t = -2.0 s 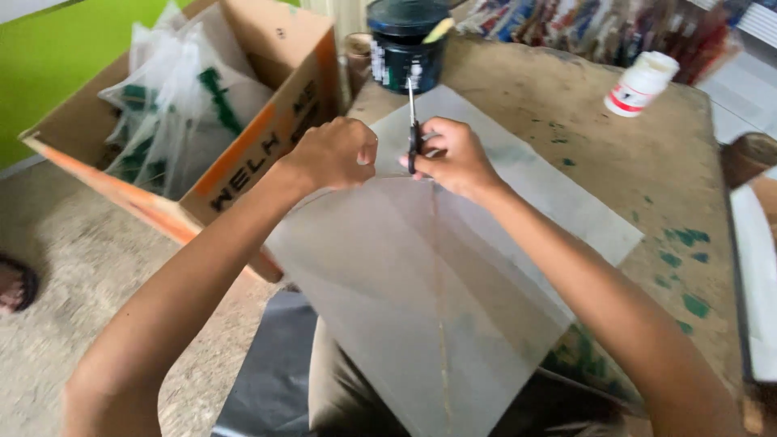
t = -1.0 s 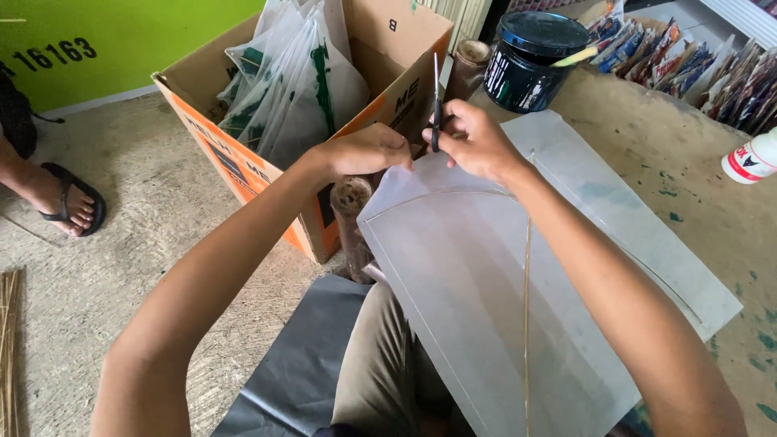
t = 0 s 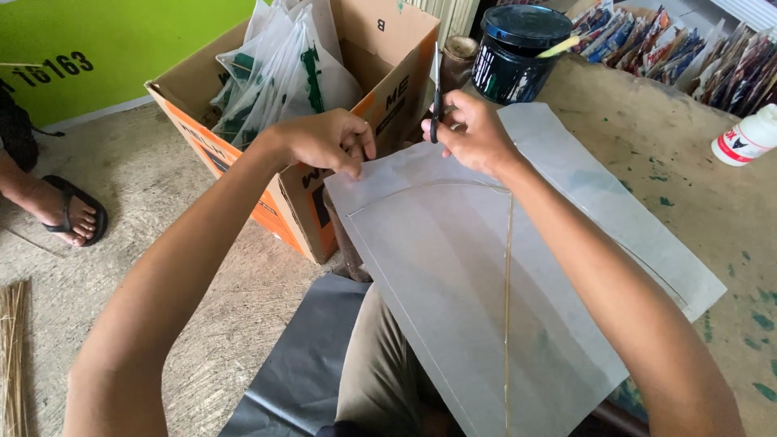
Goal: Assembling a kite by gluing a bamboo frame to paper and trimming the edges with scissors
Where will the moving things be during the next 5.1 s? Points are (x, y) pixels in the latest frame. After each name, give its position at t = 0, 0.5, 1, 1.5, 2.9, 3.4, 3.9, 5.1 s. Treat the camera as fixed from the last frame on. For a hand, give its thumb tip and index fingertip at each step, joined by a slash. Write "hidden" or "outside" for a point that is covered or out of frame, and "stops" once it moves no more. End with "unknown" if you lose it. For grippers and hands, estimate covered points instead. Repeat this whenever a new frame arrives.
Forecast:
black-handled scissors: (436, 97) (519, 114) (748, 203) outside (747, 260) (760, 261) (748, 264) (732, 267)
left hand: (361, 181)/(373, 164) (427, 157)/(431, 147) (646, 176)/(664, 179) (703, 218)/(697, 220) (665, 294)/(675, 291) (664, 293)/(672, 291) (661, 283)/(673, 285) (689, 258)/(682, 256)
right hand: (420, 127)/(426, 113) (506, 143)/(511, 114) (753, 208)/(728, 221) outside/(755, 219) (718, 280)/(761, 249) (728, 281)/(775, 252) (715, 287)/(765, 248) (707, 286)/(757, 247)

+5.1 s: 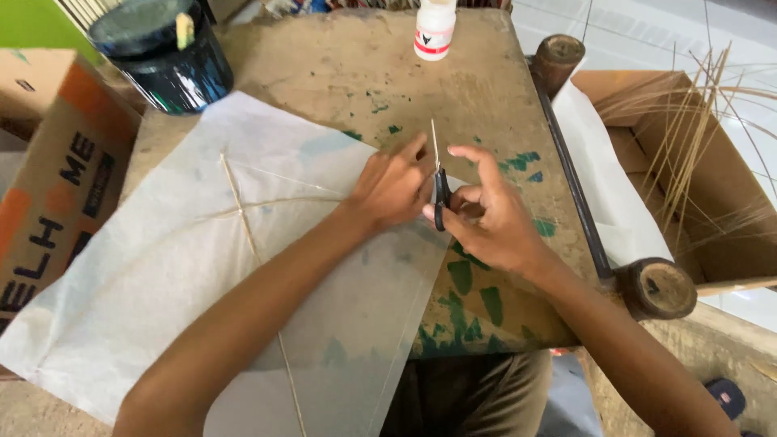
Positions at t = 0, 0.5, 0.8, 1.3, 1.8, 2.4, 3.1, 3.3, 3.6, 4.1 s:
black-handled scissors: (439, 180) (489, 155) (511, 141) (494, 140) (498, 154) (493, 215) (498, 227) (515, 244) (494, 247) (494, 244)
left hand: (428, 179)/(424, 180) (426, 178)/(426, 180) (425, 180)/(431, 177) (427, 178)/(431, 180) (437, 184)/(444, 174) (440, 177)/(441, 178) (447, 182)/(448, 189) (450, 180)/(452, 189) (451, 175)/(451, 183) (449, 172)/(447, 182)
right hand: (429, 211)/(449, 149) (463, 174)/(500, 134) (489, 144)/(510, 134) (480, 133)/(491, 146) (488, 178)/(499, 156) (495, 247)/(493, 202) (495, 253)/(502, 216) (517, 270)/(519, 228) (499, 270)/(493, 222) (502, 268)/(493, 213)

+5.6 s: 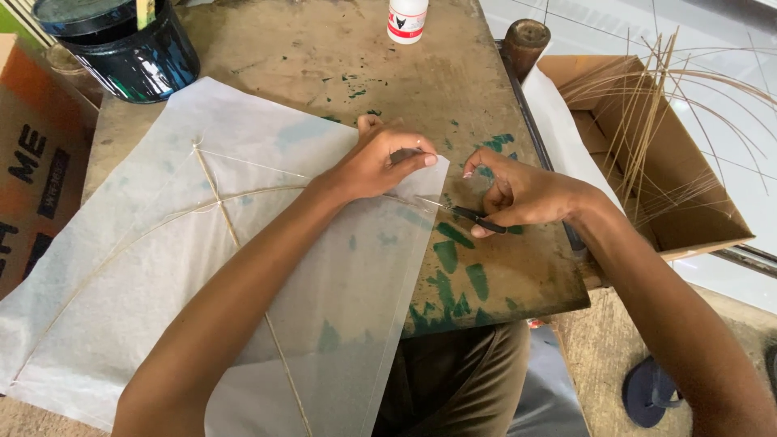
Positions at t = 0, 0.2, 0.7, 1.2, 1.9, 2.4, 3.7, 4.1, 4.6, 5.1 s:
black-handled scissors: (464, 212) (464, 213) (467, 215) (451, 211) (443, 207) (439, 206) (425, 204) stops
left hand: (435, 158)/(432, 164) (433, 157)/(429, 162) (433, 157)/(430, 161) (434, 158)/(431, 161) (433, 162)/(429, 161) (432, 161)/(430, 163) (406, 132)/(415, 143) (376, 133)/(390, 129) (360, 129)/(361, 136) (367, 145)/(367, 146)
right hand: (475, 236)/(465, 184) (476, 235)/(465, 184) (475, 235)/(468, 186) (460, 238)/(451, 184) (453, 232)/(444, 180) (447, 230)/(437, 176) (427, 231)/(419, 176) (431, 228)/(427, 180) (431, 229)/(428, 185) (435, 229)/(423, 174)

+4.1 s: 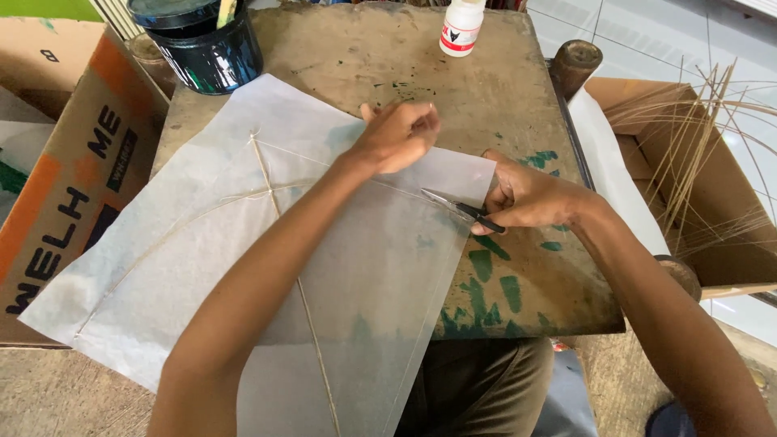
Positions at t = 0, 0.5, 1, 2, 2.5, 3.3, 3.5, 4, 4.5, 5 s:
black-handled scissors: (467, 211) (467, 212) (467, 210) (460, 203) (459, 201) (452, 199) (449, 197) (453, 195) (445, 194) (437, 194)
left hand: (424, 139)/(437, 136) (408, 134)/(407, 140) (413, 149)/(412, 151) (419, 146)/(415, 144) (419, 145)/(415, 142) (420, 145)/(416, 143) (419, 145)/(415, 144) (419, 143)/(414, 140) stops
right hand: (470, 235)/(470, 187) (470, 235)/(471, 193) (473, 235)/(466, 182) (467, 227)/(456, 175) (469, 221)/(457, 170) (463, 220)/(450, 170) (460, 215)/(449, 168) (460, 225)/(452, 178) (451, 213)/(445, 167) (449, 210)/(444, 169)

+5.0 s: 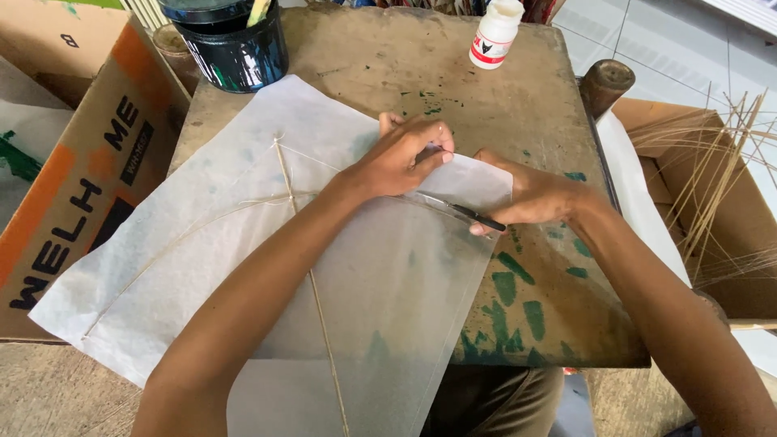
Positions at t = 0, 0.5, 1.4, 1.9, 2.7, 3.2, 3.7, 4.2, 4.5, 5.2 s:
black-handled scissors: (463, 211) (461, 209) (452, 206) (446, 204) (443, 202) (443, 203) (441, 201) (434, 198) (435, 196) (422, 192)
left hand: (448, 158)/(447, 152) (449, 158)/(447, 150) (449, 158)/(448, 150) (449, 156)/(448, 147) (388, 126)/(397, 132) (378, 140)/(391, 133) (394, 134)/(394, 134) stops
right hand: (475, 229)/(470, 185) (472, 226)/(466, 183) (452, 229)/(451, 182) (449, 224)/(446, 175) (446, 235)/(444, 183) (442, 234)/(441, 185) (440, 232)/(439, 186) (435, 229)/(431, 184) (438, 226)/(436, 182) (421, 225)/(424, 183)

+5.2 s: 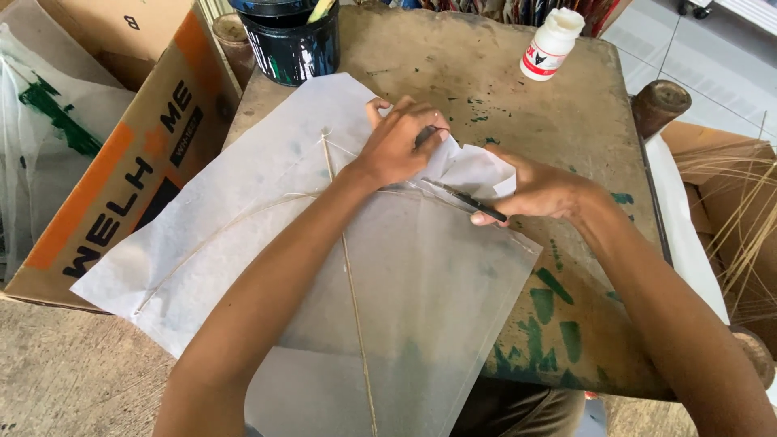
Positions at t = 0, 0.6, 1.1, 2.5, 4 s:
black-handled scissors: (466, 199) (460, 196) (455, 193) (444, 189) (432, 178)
left hand: (443, 135)/(444, 136) (442, 132)/(444, 135) (444, 130)/(446, 132) (401, 115)/(419, 109) (440, 138)/(445, 124)
right hand: (463, 233)/(468, 190) (463, 230)/(464, 186) (453, 218)/(465, 155) (447, 213)/(429, 172) (418, 200)/(428, 161)

